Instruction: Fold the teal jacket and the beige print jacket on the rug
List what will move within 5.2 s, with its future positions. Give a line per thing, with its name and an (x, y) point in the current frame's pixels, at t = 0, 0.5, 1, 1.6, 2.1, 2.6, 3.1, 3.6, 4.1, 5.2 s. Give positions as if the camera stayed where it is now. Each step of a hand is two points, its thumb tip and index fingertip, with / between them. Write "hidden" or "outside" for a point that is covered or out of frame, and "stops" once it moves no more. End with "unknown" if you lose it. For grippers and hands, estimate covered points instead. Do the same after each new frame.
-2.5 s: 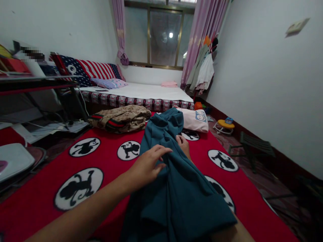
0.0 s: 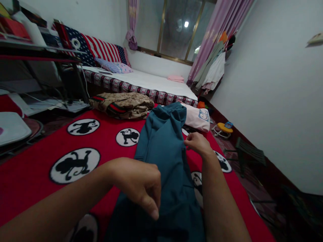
teal jacket: (162, 163) (162, 161) (161, 152) (160, 151) (158, 148) (156, 148) (154, 158) (157, 159) (155, 175) (160, 188)
left hand: (161, 218)/(159, 218) (164, 131)/(165, 125) (164, 134)/(164, 133) (156, 129)/(154, 125) (150, 124)/(150, 128) (141, 122)/(142, 125) (137, 122)/(137, 124) (167, 141)/(171, 135) (164, 151)/(168, 137) (146, 198)/(154, 197)

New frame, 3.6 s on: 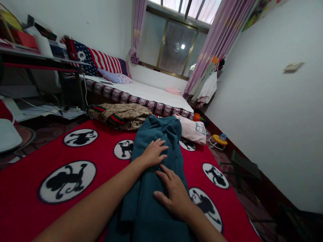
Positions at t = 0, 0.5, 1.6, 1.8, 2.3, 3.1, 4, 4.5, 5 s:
teal jacket: (155, 175) (153, 193) (159, 211) (160, 208) (159, 210) (159, 205) (158, 186) (163, 213) (157, 156)
left hand: (166, 155)/(169, 148) (163, 165)/(166, 151) (145, 221)/(153, 220) outside/(156, 235) outside/(165, 239) outside (127, 194)/(151, 190) outside unknown
right hand: (154, 194)/(156, 173) (169, 187)/(164, 180) (203, 172)/(197, 167) (196, 176)/(195, 166) (160, 178)/(164, 169) (183, 184)/(184, 163) (175, 212)/(165, 196) (182, 234)/(190, 225) (176, 160)/(182, 148)

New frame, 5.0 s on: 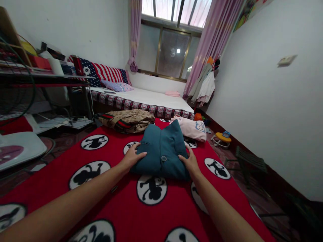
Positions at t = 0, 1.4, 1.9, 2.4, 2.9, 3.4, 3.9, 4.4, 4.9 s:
teal jacket: (161, 152) (159, 158) (160, 158) (159, 156) stops
right hand: (178, 155)/(184, 145) (175, 144)/(183, 140) (177, 143)/(178, 138) (168, 149)/(167, 145) (139, 181)/(141, 186) (139, 176)/(138, 175) (125, 202)/(117, 196) (148, 158)/(142, 157) (147, 159)/(143, 159)

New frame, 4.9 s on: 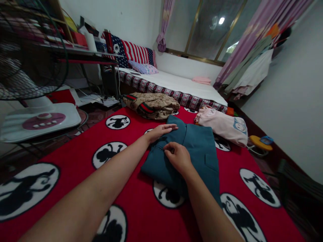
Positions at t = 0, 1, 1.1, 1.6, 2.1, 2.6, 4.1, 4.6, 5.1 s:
teal jacket: (186, 158) (184, 149) (184, 149) (183, 149) (183, 151) (183, 152) (192, 159) (196, 163) (213, 164)
left hand: (173, 130)/(177, 126) (159, 145)/(159, 147) (160, 145)/(160, 147) (162, 144)/(159, 146) (162, 144)/(160, 146) (162, 143)/(161, 145) (172, 162)/(177, 143) (175, 166)/(175, 140) (195, 176)/(187, 148)
right hand: (168, 151)/(164, 150) (164, 151)/(163, 150) (163, 151)/(163, 149) (162, 146)/(159, 145) (165, 145)/(164, 145) (171, 140)/(171, 141) (180, 132)/(187, 132) unknown

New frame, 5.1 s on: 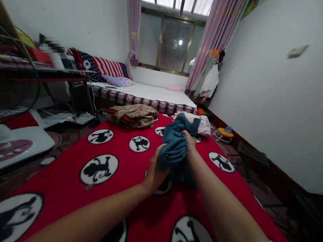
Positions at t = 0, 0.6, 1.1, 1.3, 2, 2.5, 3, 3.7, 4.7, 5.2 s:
teal jacket: (178, 147) (185, 161) (183, 159) (183, 161) (184, 162) (184, 162) (183, 162) (183, 163) stops
left hand: (174, 163)/(166, 145) (155, 169)/(170, 170) (169, 159)/(174, 155) (169, 158)/(180, 158) (185, 156)/(188, 152) (192, 164)/(191, 160) (191, 162)/(190, 159) (162, 136)/(162, 130) (174, 149)/(176, 141) (168, 140)/(177, 138)

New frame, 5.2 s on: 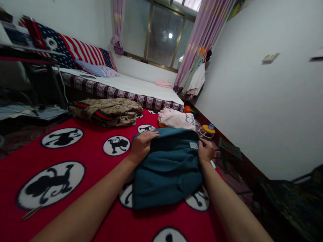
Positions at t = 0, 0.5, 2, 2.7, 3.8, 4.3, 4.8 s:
teal jacket: (168, 167) (165, 170) (165, 155) (177, 118) stops
beige print jacket: (106, 112) (106, 112) (106, 112) (106, 112) (106, 112) (115, 111) (114, 113)
left hand: (150, 141)/(161, 138) (158, 150)/(164, 148) (133, 131)/(139, 128) (140, 133)/(140, 131) (141, 139)/(142, 133) (108, 101)/(109, 98) (109, 108)/(98, 110)
right hand: (199, 142)/(198, 140) (180, 142)/(177, 135) unknown

